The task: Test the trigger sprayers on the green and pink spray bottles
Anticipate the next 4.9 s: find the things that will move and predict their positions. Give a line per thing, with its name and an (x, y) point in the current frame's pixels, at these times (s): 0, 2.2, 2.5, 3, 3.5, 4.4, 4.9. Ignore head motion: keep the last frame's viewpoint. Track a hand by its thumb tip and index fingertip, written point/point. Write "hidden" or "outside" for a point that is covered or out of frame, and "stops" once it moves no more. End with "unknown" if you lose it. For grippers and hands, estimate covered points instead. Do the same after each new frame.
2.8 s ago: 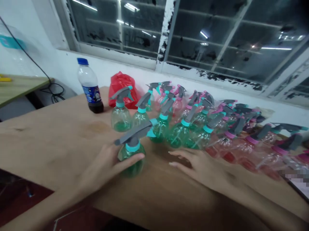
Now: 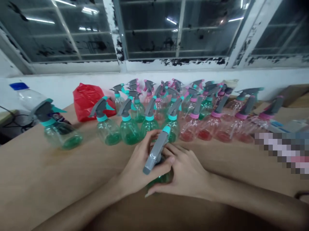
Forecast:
green spray bottle with grey trigger: (158, 166) (160, 160) stops
left hand: (170, 160)/(165, 137) (167, 155)/(177, 141) (167, 154)/(178, 140) (165, 153)/(172, 146) (167, 151)/(175, 138) (167, 153)/(175, 141) (164, 154)/(172, 144)
right hand: (147, 198)/(153, 155) (181, 172)/(173, 154) stops

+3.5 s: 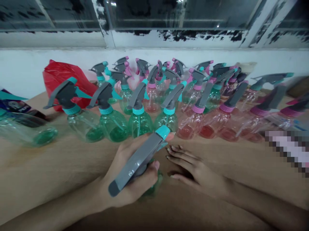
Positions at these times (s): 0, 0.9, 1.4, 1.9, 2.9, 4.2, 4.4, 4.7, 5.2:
left hand: (156, 163)/(169, 145) (155, 167)/(169, 149) (151, 169)/(163, 156) unknown

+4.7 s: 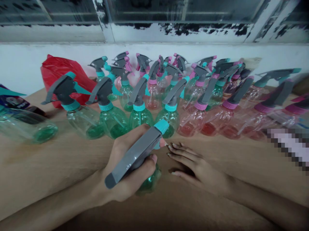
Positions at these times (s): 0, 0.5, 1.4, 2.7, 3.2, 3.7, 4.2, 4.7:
green spray bottle with grey trigger: (144, 165) (146, 164) hidden (20, 168) (43, 138) (51, 128) (54, 125) (51, 119)
green spray bottle with grey trigger: (81, 116) (81, 116) (81, 116) (81, 116) (53, 128) (60, 126) (45, 134) (2, 191)
left hand: (155, 158)/(162, 148) (157, 154)/(166, 141) unknown
right hand: (176, 174)/(168, 155) (175, 174)/(167, 155) (174, 174)/(167, 155) (67, 141)/(73, 123) (63, 128)/(82, 110) (70, 125)/(87, 113) (60, 133)/(80, 116) (46, 182)/(74, 148)

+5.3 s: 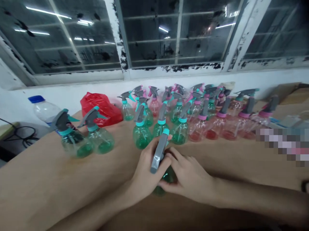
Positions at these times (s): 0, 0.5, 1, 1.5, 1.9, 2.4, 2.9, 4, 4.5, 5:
green spray bottle with grey trigger: (163, 170) (182, 151) (179, 147) (178, 145) stops
left hand: (169, 155)/(170, 139) (185, 138)/(191, 129) (182, 137)/(187, 133) (181, 136)/(186, 130) (182, 137)/(185, 129) (181, 138)/(186, 128) (180, 139)/(187, 130) (180, 137)/(183, 135) unknown
right hand: (156, 183)/(160, 160) (192, 169)/(184, 148) (195, 167)/(185, 152) stops

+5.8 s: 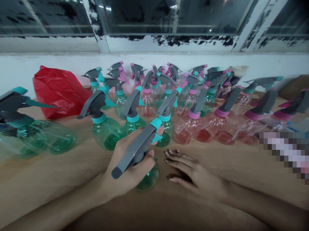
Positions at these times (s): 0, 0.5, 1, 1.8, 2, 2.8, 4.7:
left hand: (150, 152)/(154, 147) (150, 153)/(163, 139) (150, 152)/(161, 140) (152, 151)/(158, 145) (151, 153)/(154, 150) (151, 154)/(163, 137) (159, 153)/(152, 141)

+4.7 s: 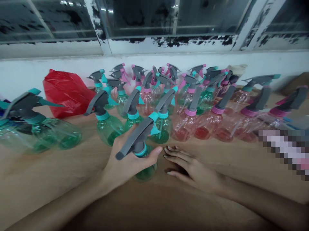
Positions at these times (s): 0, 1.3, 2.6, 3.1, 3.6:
green spray bottle with grey trigger: (143, 157) hidden (82, 129) (79, 129) (79, 129)
green spray bottle with grey trigger: (108, 126) (108, 126) (107, 130) (100, 144) (89, 192)
right hand: (171, 175)/(164, 157) (136, 160)/(133, 149) (97, 130)/(109, 120) (92, 147)/(107, 130) (80, 202)/(98, 165)

